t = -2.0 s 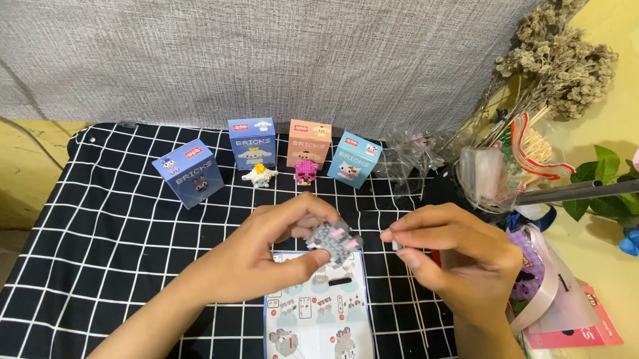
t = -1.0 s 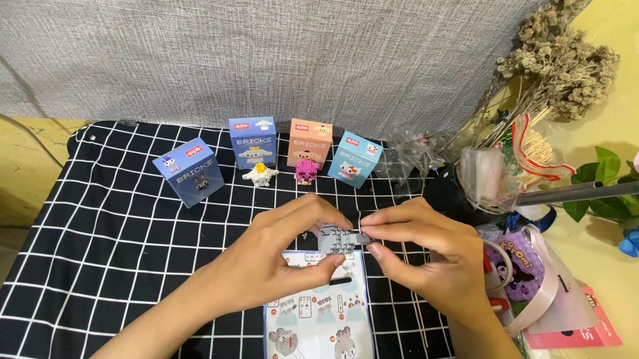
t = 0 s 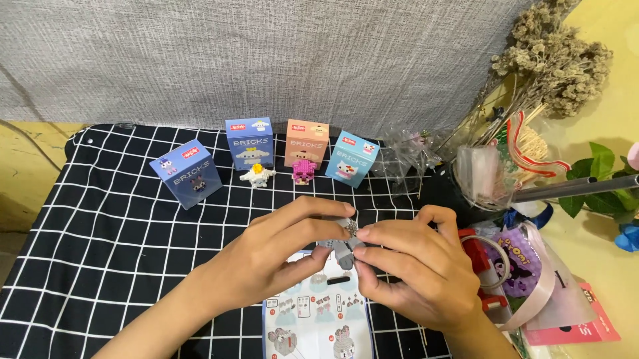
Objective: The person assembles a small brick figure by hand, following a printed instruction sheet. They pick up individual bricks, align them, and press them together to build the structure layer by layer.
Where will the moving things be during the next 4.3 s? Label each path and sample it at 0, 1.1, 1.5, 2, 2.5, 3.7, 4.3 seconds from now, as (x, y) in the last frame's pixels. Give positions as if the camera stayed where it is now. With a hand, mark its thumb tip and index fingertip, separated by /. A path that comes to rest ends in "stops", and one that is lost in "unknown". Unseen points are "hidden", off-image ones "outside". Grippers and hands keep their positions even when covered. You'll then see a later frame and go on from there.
grey brick bunny head with pink ears: (342, 242) (340, 240) (339, 239) (335, 237) (325, 226) stops
left hand: (331, 249)/(345, 238) (335, 252)/(347, 227) (333, 248)/(347, 231) (334, 254)/(345, 229) (321, 242)/(330, 220) (321, 242)/(330, 217) (324, 237)/(333, 206)
right hand: (354, 251)/(358, 253) (355, 248)/(365, 240) (349, 251)/(355, 247) (356, 245)/(362, 234) (349, 230)/(356, 223) (352, 227)/(355, 225) (352, 222)/(353, 218)

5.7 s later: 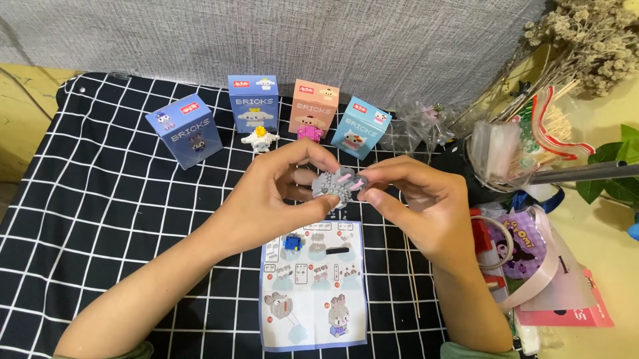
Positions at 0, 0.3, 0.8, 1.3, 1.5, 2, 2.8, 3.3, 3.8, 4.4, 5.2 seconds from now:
grey brick bunny head with pink ears: (337, 186) (341, 187) (349, 199) (347, 217) (345, 215) (315, 164) (318, 181) (319, 194) (319, 204) (309, 214) (333, 227)
left hand: (335, 200)/(335, 176) (342, 205)/(353, 171) (341, 213)/(358, 183) (336, 229)/(353, 202) (338, 225)/(352, 202) (314, 174)/(320, 146) (320, 192)/(343, 181) (313, 208)/(335, 200) (312, 220)/(326, 223) (296, 236)/(306, 232) (328, 239)/(341, 242)
right hand: (369, 194)/(365, 178) (363, 191)/(366, 180) (364, 200)/(372, 188) (360, 214)/(367, 202) (359, 212)/(365, 202) (291, 283)/(295, 274) (319, 278)/(299, 287) (311, 280)/(296, 287) (306, 278)/(301, 286) (305, 276)/(298, 287) (339, 307)/(324, 308)

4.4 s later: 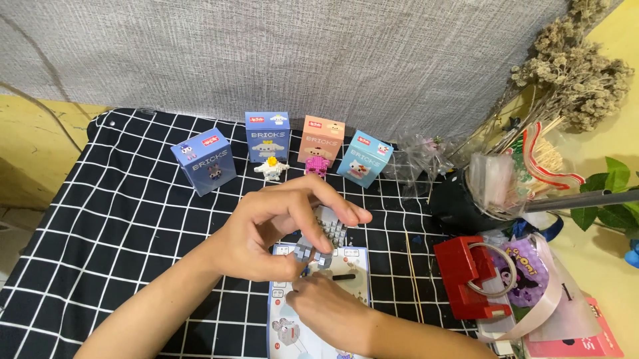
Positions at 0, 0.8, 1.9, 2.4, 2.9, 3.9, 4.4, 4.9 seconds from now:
grey brick bunny head with pink ears: (323, 237) (344, 249) (345, 258) (337, 257) (345, 264) (350, 255) (347, 257) (350, 260)
tiny grey brick: hidden hidden (381, 288) (385, 286) (393, 278) (383, 254) (391, 254) (377, 262)
left hand: (310, 258)/(321, 253) (339, 261)/(351, 263) (337, 266)/(352, 267) (321, 273)/(339, 267) (350, 286)/(364, 260) (353, 273)/(361, 255) (350, 264)/(353, 259) (351, 271)/(359, 269)
right hand: (312, 303)/(305, 313) (349, 329)/(334, 329) (382, 293)/(389, 292) (388, 290)/(395, 292) (395, 278)/(405, 284) (381, 258)/(388, 251) (394, 254)/(400, 256) (381, 257)/(382, 262)

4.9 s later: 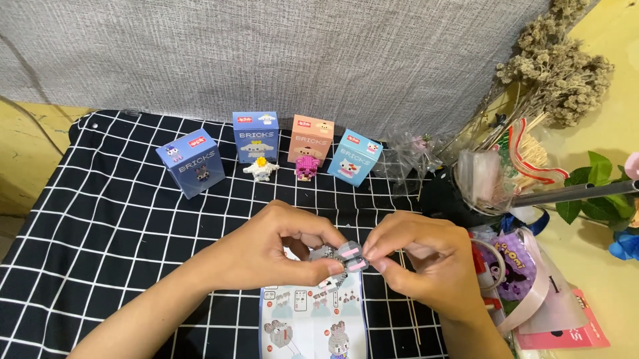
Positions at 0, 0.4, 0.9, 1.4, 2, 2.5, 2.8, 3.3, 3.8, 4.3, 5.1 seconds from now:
grey brick bunny head with pink ears: (340, 259) (337, 257) (333, 250) (329, 245) (329, 235) (333, 216) (348, 235) (346, 240) (343, 254) (344, 241) (348, 226)
tiny grey brick: (367, 260) (362, 253) (363, 246) (357, 244) hidden hidden hidden hidden hidden hidden hidden
left hand: (342, 269)/(349, 267) (338, 269)/(348, 262) (339, 264)/(343, 257) (343, 264)/(342, 249) (342, 251)/(344, 235) (343, 226)/(348, 219) (351, 238)/(363, 241) (349, 243)/(360, 247) (344, 261)/(359, 257) (344, 243)/(348, 217) (339, 243)/(353, 214)
right hand: (372, 255)/(372, 260) (364, 256)/(363, 252) (366, 254)/(370, 245) (362, 248)/(362, 246) (360, 237)/(374, 188) (348, 222)/(361, 189) (374, 247)/(398, 171) (373, 249)/(398, 203) (370, 269)/(382, 243) (364, 255)/(363, 242) (367, 237)/(369, 227)

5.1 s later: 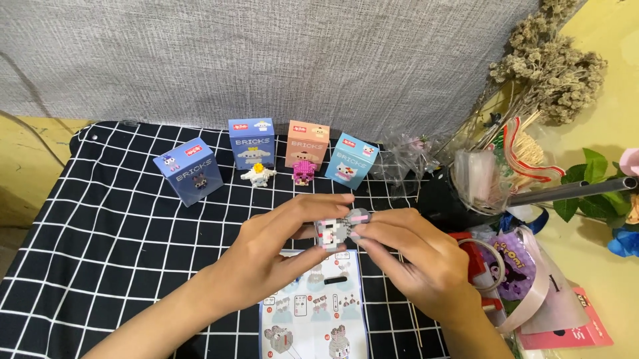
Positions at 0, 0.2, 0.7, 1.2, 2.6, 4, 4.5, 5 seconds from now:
grey brick bunny head with pink ears: (339, 230) (342, 238) (343, 249) (335, 234) (339, 239) (328, 238) (328, 236) (321, 228)
left hand: (331, 248)/(343, 218) (336, 262)/(342, 218) (340, 274)/(342, 230) (338, 240)/(335, 237) (338, 257)/(335, 241) (340, 259)/(337, 230) (339, 257)/(337, 228) (321, 233)/(335, 217)
right hand: (360, 241)/(361, 231) (367, 251)/(378, 235) (376, 262)/(382, 252) (359, 253)/(371, 244) (354, 256)/(366, 249) (354, 245)/(375, 230) (361, 243)/(363, 224) (347, 245)/(342, 245)

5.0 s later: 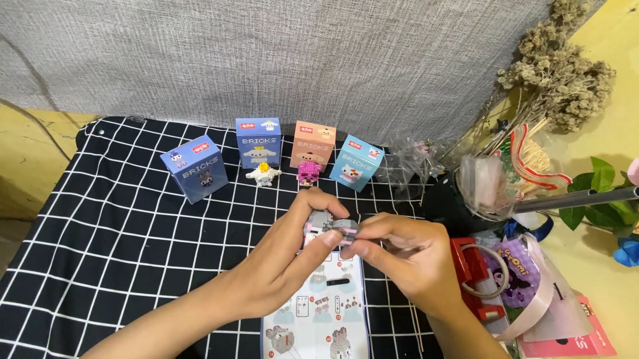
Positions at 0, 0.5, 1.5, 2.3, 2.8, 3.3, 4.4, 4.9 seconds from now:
grey brick bunny head with pink ears: (329, 228) (326, 229) (323, 267) (321, 266) (328, 245) (344, 247) (355, 264) (347, 267)
left hand: (331, 233)/(344, 217) (325, 216)/(337, 218) (325, 245)/(341, 270) (327, 245)/(340, 266) (327, 224)/(347, 242) (343, 219)/(362, 251) (362, 282)/(360, 259) (352, 283)/(359, 275)
right hand: (355, 246)/(349, 246) (351, 257)/(359, 236) (331, 301)/(353, 289) (325, 304)/(344, 288) (344, 267)/(352, 256) (371, 257)/(359, 242) (361, 276)/(372, 269) (361, 288)/(380, 285)

